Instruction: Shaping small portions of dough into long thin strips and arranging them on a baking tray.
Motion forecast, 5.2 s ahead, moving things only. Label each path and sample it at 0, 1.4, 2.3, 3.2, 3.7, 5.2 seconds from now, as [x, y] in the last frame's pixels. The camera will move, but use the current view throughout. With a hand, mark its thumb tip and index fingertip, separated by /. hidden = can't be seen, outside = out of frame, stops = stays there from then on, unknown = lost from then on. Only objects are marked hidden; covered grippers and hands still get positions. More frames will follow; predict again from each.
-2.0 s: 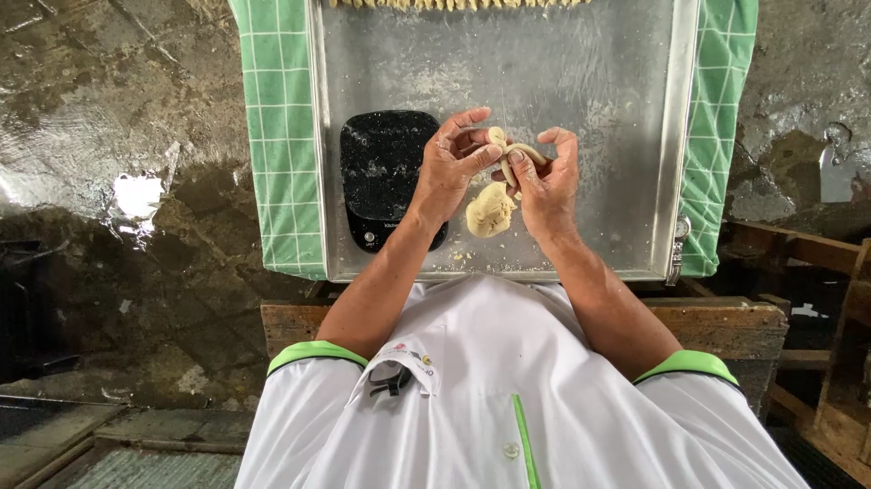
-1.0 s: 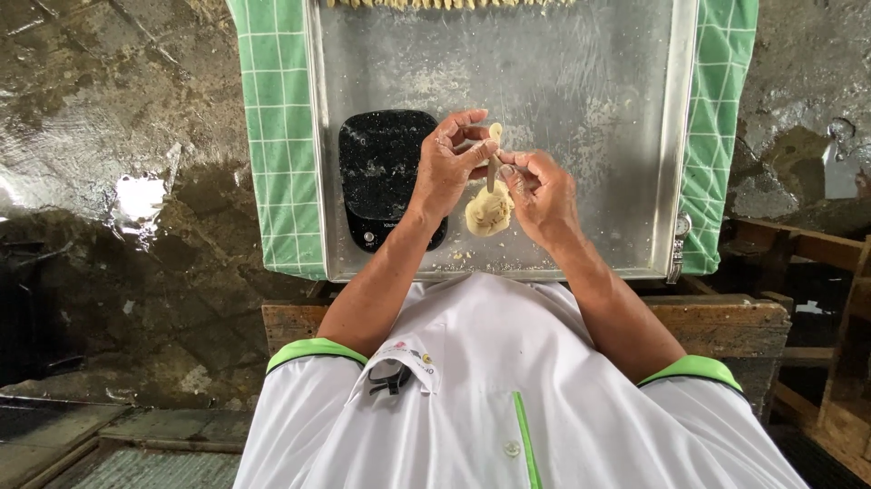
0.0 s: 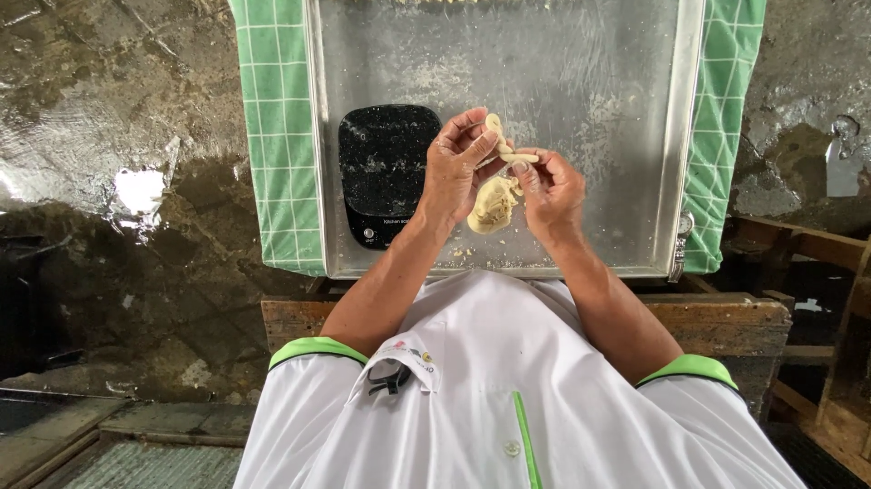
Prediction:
left hand: [495, 132]/[485, 111] [514, 145]/[502, 115] [502, 128]/[493, 113] [493, 130]/[484, 110] [489, 126]/[479, 106] [512, 138]/[501, 116]
right hand: [519, 161]/[517, 156] [534, 144]/[524, 133] [528, 167]/[521, 160] [528, 170]/[531, 167] [504, 183]/[520, 162] [545, 153]/[529, 143]

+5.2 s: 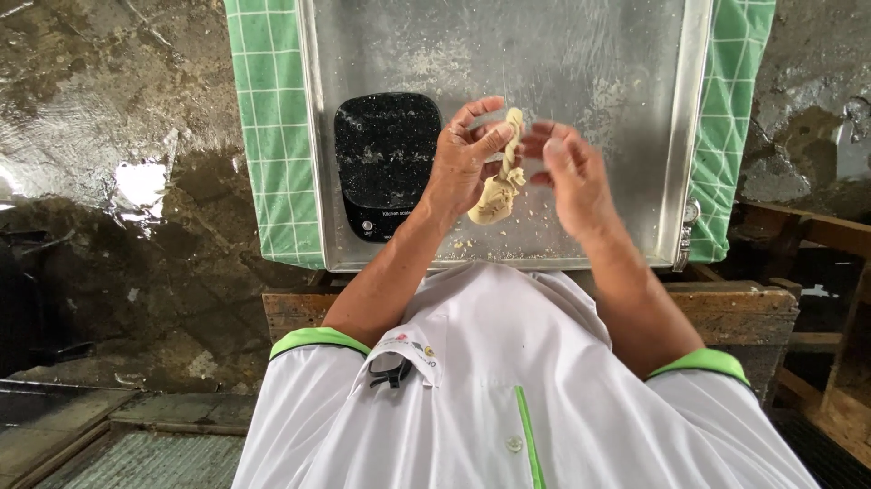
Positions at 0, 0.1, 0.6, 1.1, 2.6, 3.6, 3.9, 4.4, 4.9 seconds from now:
twisted dough strip: [512, 143] [520, 147] [535, 131] [564, 99] outside stops
left hand: [512, 126]/[501, 102] [519, 133]/[508, 108] [516, 149]/[525, 140] [549, 134]/[549, 129] [575, 11]/outside [466, 134]/[470, 112] [448, 146]/[452, 121] [455, 160]/[462, 142] [508, 217]/[513, 188]
right hand: [546, 141]/[529, 131] [543, 127]/[531, 138] [548, 98]/[545, 94] [583, 66]/[583, 67] outside outside outside [596, 32]/[591, 32] [538, 169]/[533, 181]

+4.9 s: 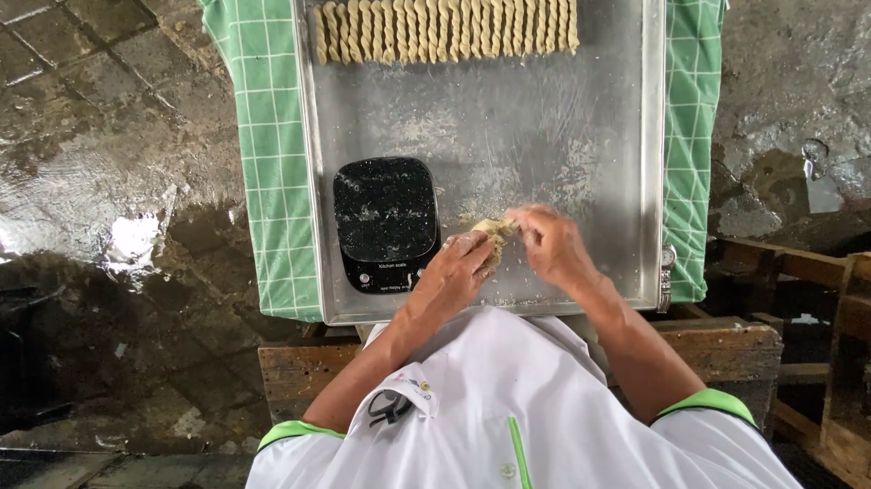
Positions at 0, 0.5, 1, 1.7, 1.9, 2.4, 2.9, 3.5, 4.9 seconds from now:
right hand: [521, 226]/[517, 237] [581, 84]/[581, 45] [591, 78]/[584, 47] [573, 99]/[572, 75] [588, 68]/[591, 43] [589, 62]/[585, 38] [590, 66]/[582, 37] [514, 212]/[514, 206] [501, 256]/[505, 249]

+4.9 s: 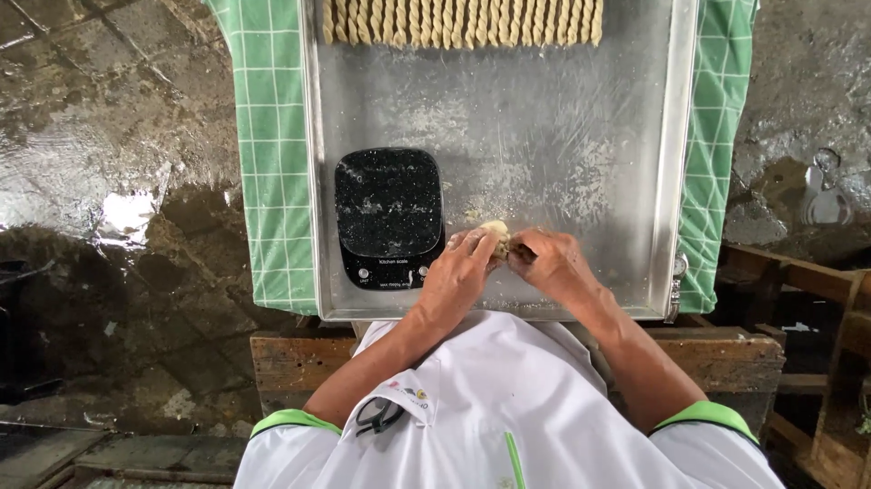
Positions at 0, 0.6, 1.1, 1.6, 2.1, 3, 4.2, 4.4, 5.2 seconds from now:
small dough piece: hidden [514, 243] [505, 265] [499, 247] [496, 240] [489, 222] [501, 259] [503, 266] [504, 244]
left hand: [497, 262]/[494, 241] [509, 267]/[504, 231] [505, 271]/[510, 264] [489, 251]/[494, 245] [490, 248]/[495, 228] [483, 228]/[485, 212] [500, 250]/[505, 246] [509, 252]/[501, 244] [505, 249]/[497, 244]
right hand: [507, 257]/[512, 249] [522, 257]/[518, 228] [505, 271]/[498, 260] [507, 256]/[502, 236] [520, 236]/[516, 229] [531, 215]/[526, 211] [507, 261]/[516, 234] [508, 278]/[507, 244] [515, 251]/[517, 250]

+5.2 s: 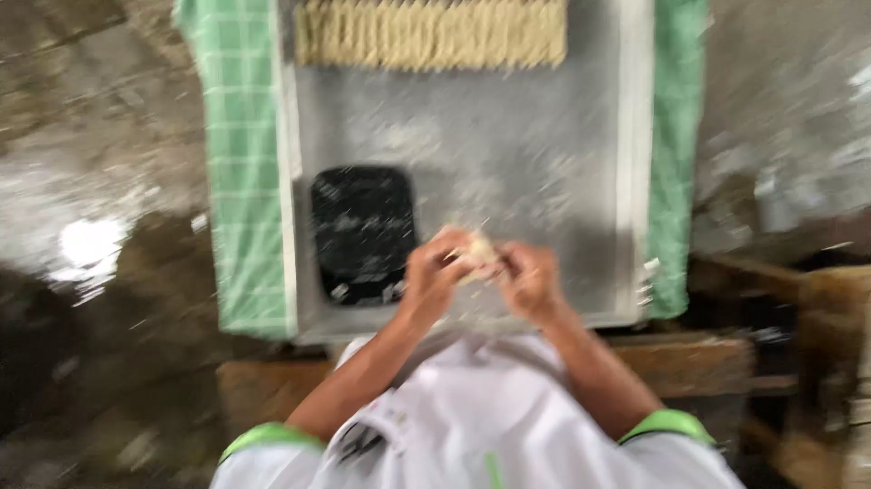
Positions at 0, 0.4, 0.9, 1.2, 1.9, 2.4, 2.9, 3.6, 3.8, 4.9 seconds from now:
small dough piece: [478, 255] [484, 268] [474, 256] [482, 260] [481, 257] [480, 252] [483, 252] [487, 252] [486, 240] [488, 252]
left hand: [479, 260]/[471, 256] [484, 267]/[476, 268] [479, 252]/[475, 250] [478, 250]/[484, 271] [473, 250]/[481, 249] [486, 253]/[488, 238] [481, 251]/[485, 239] [483, 253]/[488, 249] [479, 246]/[477, 235] [484, 243]/[490, 245]
right hand: [488, 261]/[490, 261] [482, 276]/[499, 258] [482, 263]/[486, 249] [492, 259]/[500, 246] [487, 258]/[477, 239] [487, 258]/[489, 230] [488, 251]/[495, 248] [492, 255]/[501, 251] [491, 250]/[491, 238] [491, 258]/[496, 250]

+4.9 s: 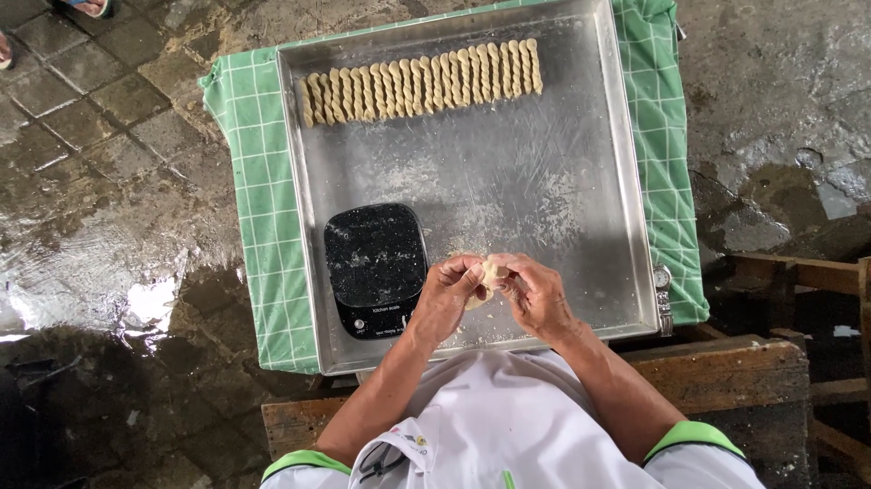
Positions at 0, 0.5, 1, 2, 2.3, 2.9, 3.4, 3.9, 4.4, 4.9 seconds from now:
left hand: [484, 265]/[491, 266] [493, 274]/[492, 276] [492, 268]/[488, 257] [492, 279]/[503, 269] [493, 269]/[494, 262] [481, 265]/[488, 272] [500, 281]/[494, 284] [485, 269]/[485, 272] [488, 278]/[498, 300] [491, 277]/[483, 270]
right hand: [492, 278]/[498, 270] [505, 266]/[499, 277] [495, 275]/[502, 258] [501, 273]/[501, 284] [495, 271]/[497, 261] [499, 277]/[504, 263] [509, 259]/[503, 268] [501, 276]/[498, 279] [507, 277]/[515, 263] [505, 279]/[500, 277]

